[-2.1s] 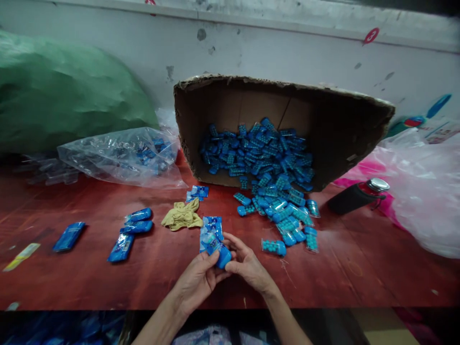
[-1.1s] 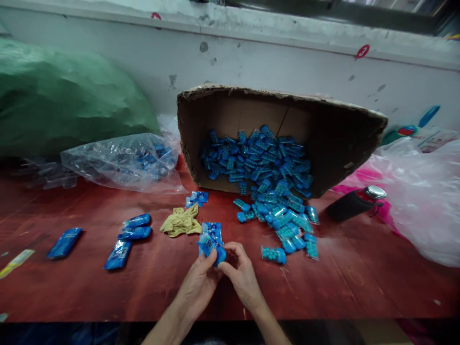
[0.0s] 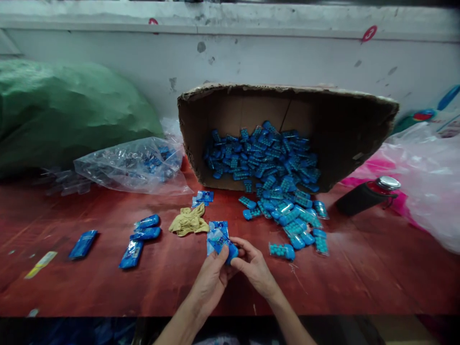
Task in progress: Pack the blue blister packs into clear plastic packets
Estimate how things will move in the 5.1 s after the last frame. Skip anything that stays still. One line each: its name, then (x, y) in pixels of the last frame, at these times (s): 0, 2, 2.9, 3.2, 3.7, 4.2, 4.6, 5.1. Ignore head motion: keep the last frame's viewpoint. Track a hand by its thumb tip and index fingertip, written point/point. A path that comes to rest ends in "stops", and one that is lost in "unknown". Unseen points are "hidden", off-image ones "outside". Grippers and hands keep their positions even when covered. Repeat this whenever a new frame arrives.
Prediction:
filled blue printed packet: (224, 249) (143, 242) stops
blue printed plastic sleeve: hidden hidden hidden (217, 247) (217, 251) (216, 246) (216, 246) (216, 235)
stack of flat blue sleeves: (218, 233) (218, 233) (218, 240) (217, 238) (216, 235) (216, 232) (215, 234) (217, 248)
right hand: (231, 262)/(228, 239) (204, 234)/(204, 222) (225, 247)/(223, 243) (226, 245)/(224, 245) (225, 250)/(220, 244) (225, 244)/(220, 238) (223, 242)/(219, 235) (228, 241)/(224, 241)

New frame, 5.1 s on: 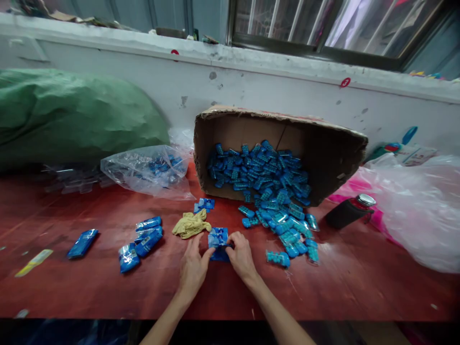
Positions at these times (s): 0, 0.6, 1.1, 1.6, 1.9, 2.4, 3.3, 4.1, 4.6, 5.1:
blue printed plastic sleeve: (218, 240) (208, 253) (199, 240) (207, 244) (217, 250) (219, 253) (220, 253) (221, 252) (221, 251) (221, 248)
blue blister pack: (278, 259) (278, 259) (278, 259) (278, 259) (278, 259) (278, 259) (255, 248) (235, 257) (234, 259) (228, 258)
stack of flat blue sleeves: (219, 252) (218, 235) stops
left hand: (212, 246)/(206, 234) (207, 246)/(206, 251) (198, 237)/(198, 238) (206, 240)/(205, 241) (216, 248)/(217, 250) (217, 249)/(216, 255) (213, 250)/(214, 257) (212, 249)/(214, 257) (217, 248)/(218, 250) (217, 251)/(222, 248)
right hand: (230, 246)/(226, 246) (221, 250)/(214, 239) (210, 227)/(208, 221) (212, 241)/(210, 240) (220, 246)/(220, 251) (222, 250)/(220, 257) (249, 254)/(249, 238) (233, 264)/(228, 247) (228, 268)/(229, 252) (229, 272)/(228, 244)

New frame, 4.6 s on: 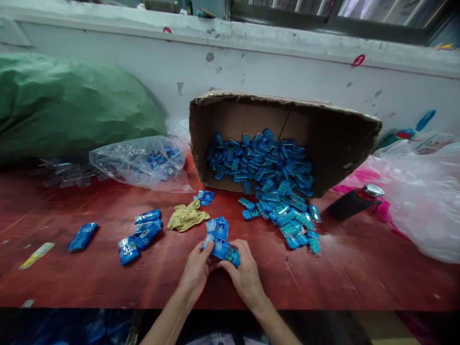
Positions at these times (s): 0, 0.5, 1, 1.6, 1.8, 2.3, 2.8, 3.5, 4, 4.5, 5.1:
blue printed plastic sleeve: (216, 247) (216, 245) (223, 249) (220, 250) (217, 250) (105, 218) stops
blue blister pack: (231, 255) (223, 255) (226, 256) (222, 253) (219, 252) (105, 218) stops
blue blister pack: (250, 214) (250, 214) (250, 214) (250, 214) (250, 214) (250, 214) (250, 214) (250, 214) (250, 214) (250, 212) (238, 233)
left hand: (215, 242)/(216, 243) (216, 245)/(220, 241) (221, 252)/(228, 246) (221, 250)/(227, 246) (220, 252)/(226, 247) (148, 228)/(152, 221) (190, 218)/(191, 210) (214, 240)/(214, 239) (215, 237)/(214, 239) (213, 237)/(211, 243) (209, 245)/(209, 248)
right hand: (226, 261)/(228, 245) (227, 265)/(226, 238) (227, 275)/(223, 233) (224, 264)/(224, 237) (221, 264)/(221, 238) (209, 228)/(209, 217) (210, 220)/(208, 217) (219, 242)/(214, 237) (216, 236)/(216, 245) (238, 223)/(234, 222) (233, 234)/(232, 231)

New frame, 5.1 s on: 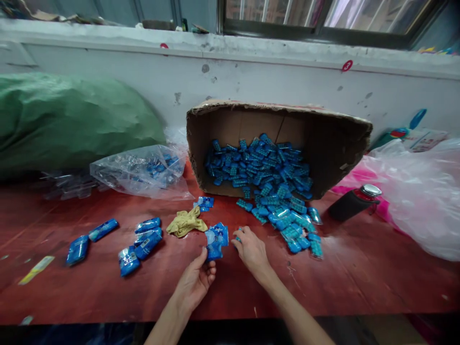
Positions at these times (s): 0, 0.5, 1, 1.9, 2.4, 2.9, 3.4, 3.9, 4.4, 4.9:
blue blister pack: (238, 238) (242, 235) (238, 238) (232, 260) (230, 261) (229, 261) (230, 259) (225, 258) stops
left hand: (210, 251)/(209, 255) (215, 254)/(213, 259) (208, 251)/(211, 257) (208, 248)/(208, 252) (207, 248)/(204, 250) (208, 246)/(205, 248) (212, 245)/(212, 244) (220, 253)/(225, 248) (225, 258)/(228, 256) (227, 259)/(229, 254)
right hand: (233, 239)/(233, 237) (219, 251)/(220, 240) (237, 237)/(240, 228) (231, 256)/(228, 247) (229, 255)/(226, 247) (229, 255)/(226, 248) (226, 257)/(226, 249) (226, 272)/(224, 241) stops

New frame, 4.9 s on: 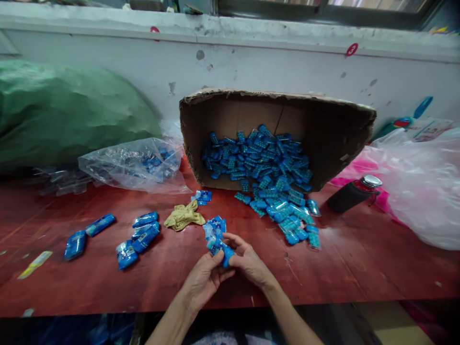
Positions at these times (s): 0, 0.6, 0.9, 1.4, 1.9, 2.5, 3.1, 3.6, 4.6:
blue blister pack: (223, 253) (222, 253) (220, 253) (220, 254) (220, 255) (218, 255) (216, 255) (217, 251) (211, 255)
left hand: (224, 252)/(226, 248) (223, 253)/(227, 251) (223, 255)/(227, 250) (221, 254)/(227, 247) (224, 255)/(230, 250) (221, 256)/(227, 251) (218, 253)/(226, 250) (217, 251)/(221, 256) (208, 246)/(210, 249)
right hand: (227, 264)/(223, 235) (227, 263)/(222, 240) (225, 263)/(222, 239) (226, 270)/(222, 238) (226, 271)/(221, 241) (222, 273)/(218, 242) (224, 263)/(220, 242) (225, 256)/(224, 241) (219, 267)/(216, 250)

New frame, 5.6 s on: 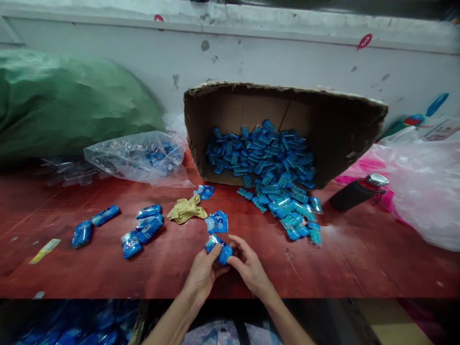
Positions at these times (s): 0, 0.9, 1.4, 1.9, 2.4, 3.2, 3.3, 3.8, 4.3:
blue printed plastic sleeve: (218, 249) (151, 233) (113, 223) stops
blue blister pack: (218, 249) (151, 233) (113, 223) stops
left hand: (221, 244)/(223, 244) (145, 216)/(127, 207) (189, 213)/(189, 208) (181, 209)/(183, 208) unknown
right hand: (229, 259)/(228, 238) (196, 222)/(198, 209) (204, 205)/(199, 202) (203, 197)/(199, 195) (223, 222)/(222, 209) (221, 232)/(219, 226) (221, 231)/(219, 229) (223, 233)/(220, 232) (221, 231)/(220, 224)

